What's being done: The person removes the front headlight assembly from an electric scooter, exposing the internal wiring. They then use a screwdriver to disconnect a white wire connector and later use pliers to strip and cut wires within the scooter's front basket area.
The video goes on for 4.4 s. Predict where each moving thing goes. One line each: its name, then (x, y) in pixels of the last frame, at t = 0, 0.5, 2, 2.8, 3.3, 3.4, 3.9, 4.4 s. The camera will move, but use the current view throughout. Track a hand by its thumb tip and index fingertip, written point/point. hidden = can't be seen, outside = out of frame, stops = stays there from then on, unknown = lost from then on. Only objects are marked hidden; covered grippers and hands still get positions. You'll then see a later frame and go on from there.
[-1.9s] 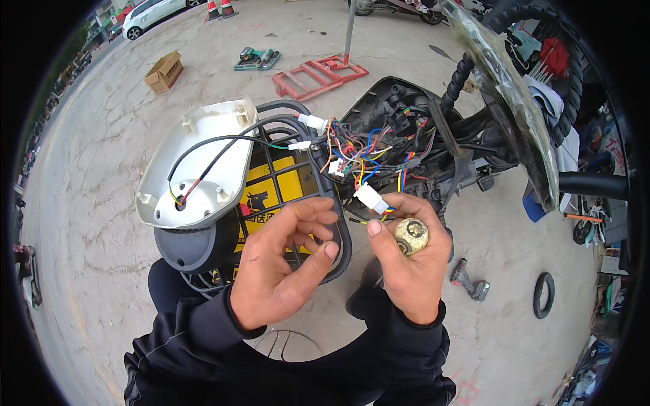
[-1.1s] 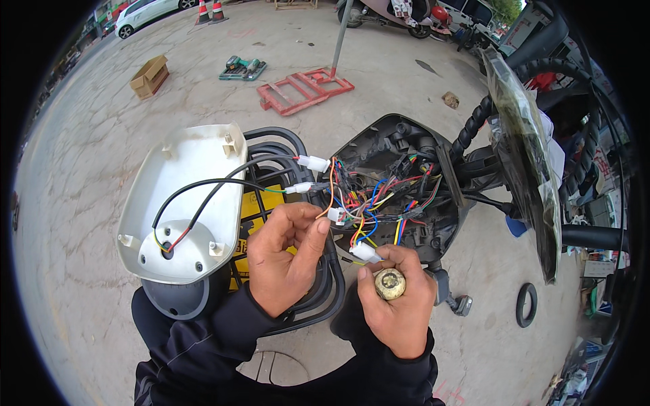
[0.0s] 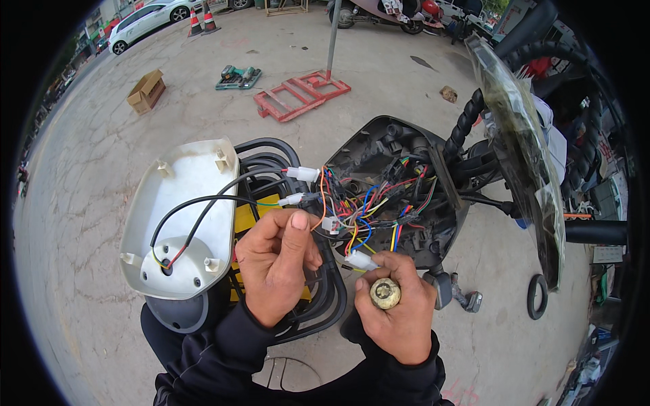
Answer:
yellow-handled screwdriver: (385, 293) (387, 296) (375, 309) (375, 322) (407, 301) (405, 300) (415, 295) (406, 285)
multicoloured wire bundle with white connectors: (357, 218) (359, 219) (347, 217) (345, 212) stops
left hand: (302, 216)/(313, 222) (315, 226)/(308, 221) (289, 226)/(299, 229) (342, 250)/(323, 219) (332, 242)/(314, 222) (331, 243)/(314, 224) (340, 250)/(324, 234) (342, 253)/(326, 236)
right hand: (362, 282)/(378, 259) (363, 284)/(380, 259) (351, 297)/(360, 278) (340, 311)/(343, 282) (372, 283)/(398, 236) (370, 283)/(404, 231) (380, 273)/(411, 224) (373, 275)/(400, 209)

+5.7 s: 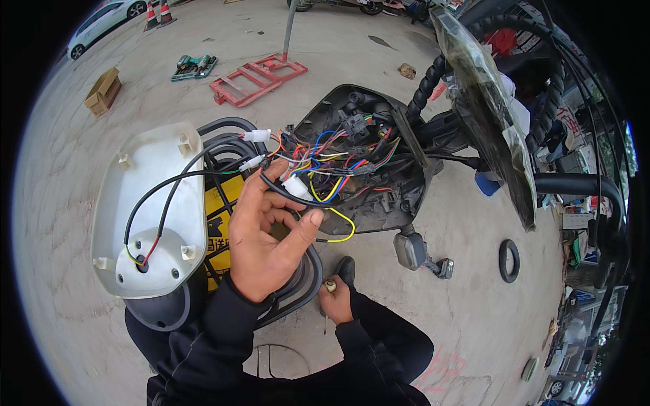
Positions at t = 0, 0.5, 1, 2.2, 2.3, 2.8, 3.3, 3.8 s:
yellow-handled screwdriver: (330, 287) (313, 311) (298, 331) stops
multicoloured wire bundle with white connectors: (310, 165) (311, 168) (318, 165) (332, 167) (336, 169) (353, 163) (345, 154) (347, 164)
left hand: (314, 214)/(285, 164) (301, 212)/(277, 158) (299, 225)/(292, 158) (294, 205)/(278, 152) (294, 219)/(279, 163) (311, 275)/(321, 262) (277, 246)/(276, 195) (272, 255)/(292, 182)
right hand: (318, 284)/(322, 285) (300, 318)/(307, 313) (348, 297)/(355, 276) (369, 152)/(369, 156) (379, 153)/(378, 156) (417, 158)/(410, 154) (416, 129)/(406, 129) (394, 153)/(397, 144)

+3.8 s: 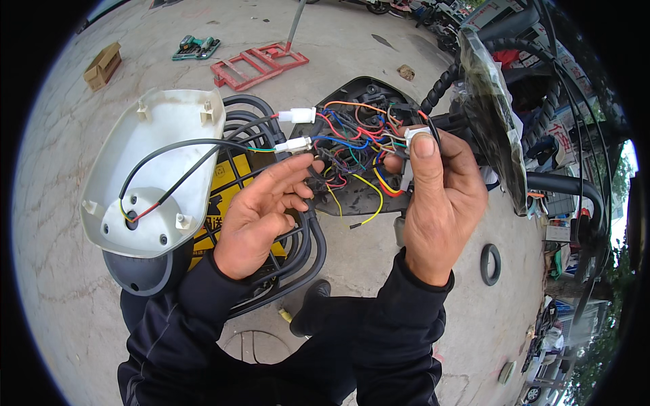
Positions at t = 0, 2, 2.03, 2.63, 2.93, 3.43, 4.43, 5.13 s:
multicoloured wire bundle with white connectors: (371, 141) (345, 171) (345, 171) (354, 174) (352, 171) (345, 163) (353, 157) (338, 162)
left hand: (282, 225)/(307, 158) (307, 214)/(306, 140) (307, 213)/(307, 139) (305, 197)/(293, 186) (302, 196)/(289, 186) (291, 189)/(274, 156) (268, 155)/(257, 130) (275, 175)/(268, 164)
right hand: (415, 134)/(412, 130) (340, 226)/(354, 208) (340, 227)/(353, 211) (375, 212)/(404, 196) (375, 211)/(404, 196) (375, 199)/(402, 187) (395, 160)/(416, 144) (367, 214)/(379, 199)

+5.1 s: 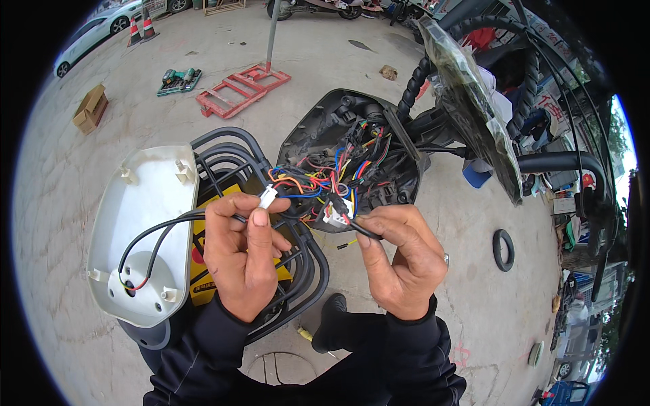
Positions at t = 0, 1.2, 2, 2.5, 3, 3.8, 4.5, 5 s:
multicoloured wire bundle with white connectors: (320, 187) (313, 186) (318, 191) (314, 176) (319, 179) (319, 176) stops
left hand: (259, 210)/(252, 199) (279, 222)/(277, 208) (274, 222)/(272, 212) (305, 237)/(293, 200) (301, 198)/(298, 187) (295, 230)/(300, 180) (306, 200)/(308, 158) (312, 195)/(306, 182)
right hand: (358, 235)/(367, 219) (347, 235)/(356, 215) (363, 206)/(363, 193) (359, 187)/(357, 174) (363, 183)/(358, 170) (356, 199)/(345, 185) (338, 189)/(356, 178) (354, 185)/(364, 181)

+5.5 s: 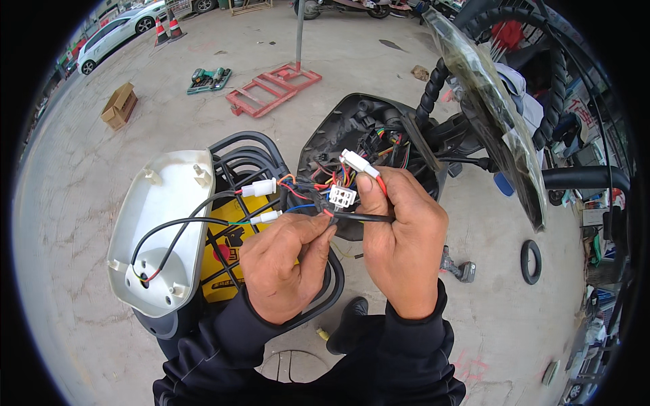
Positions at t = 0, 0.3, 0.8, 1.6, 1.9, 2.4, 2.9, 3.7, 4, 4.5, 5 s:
multicoloured wire bundle with white connectors: (327, 188) (338, 189) (327, 190) (326, 202) (326, 202) (329, 198) (330, 193) (334, 177) (333, 181) (331, 188) (332, 187)
left hand: (330, 230)/(322, 223) (328, 229)/(320, 221) (317, 228)/(313, 222) (320, 242)/(309, 233) (316, 241)/(316, 233) (319, 246)/(316, 240) (318, 237)/(320, 235) (298, 162)/(312, 182) (306, 169)/(316, 188) (309, 193)/(314, 205) (328, 215)/(319, 209)
right hand: (360, 179)/(370, 184) (385, 174)/(384, 174) (369, 223)/(372, 200) (351, 257)/(352, 222) (349, 258)/(352, 220) (383, 216)/(399, 189) (370, 204)/(383, 183) (375, 192)/(381, 168) (369, 210)/(379, 172) (355, 255)/(364, 225) (388, 208)/(419, 183)

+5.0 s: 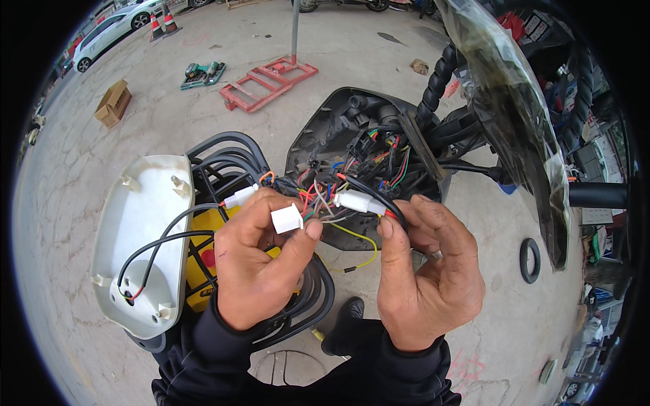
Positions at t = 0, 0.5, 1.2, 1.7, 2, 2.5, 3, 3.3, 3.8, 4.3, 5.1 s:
multicoloured wire bundle with white connectors: (319, 198) (320, 194) (316, 205) (316, 206) (319, 205) (319, 207) (319, 201) (325, 203) (331, 207) (340, 213) (344, 213)
left hand: (316, 228)/(306, 221) (305, 226)/(301, 224) (304, 231)/(295, 216) (306, 234)/(299, 220) (311, 246)/(307, 230) (313, 258)/(312, 232) (304, 258)/(313, 234) (309, 259)/(318, 237) (320, 258)/(334, 243) (324, 261)/(343, 246) (319, 272)/(337, 240)
right hand: (384, 223)/(421, 196) (386, 213)/(420, 184) (333, 265)/(346, 242) (335, 263)/(352, 239) (364, 238)/(399, 209) (364, 235)/(396, 208) (346, 272)/(386, 247) (327, 267)/(340, 243) (341, 261)/(350, 229) (375, 246)/(384, 245) (384, 262)/(379, 237)

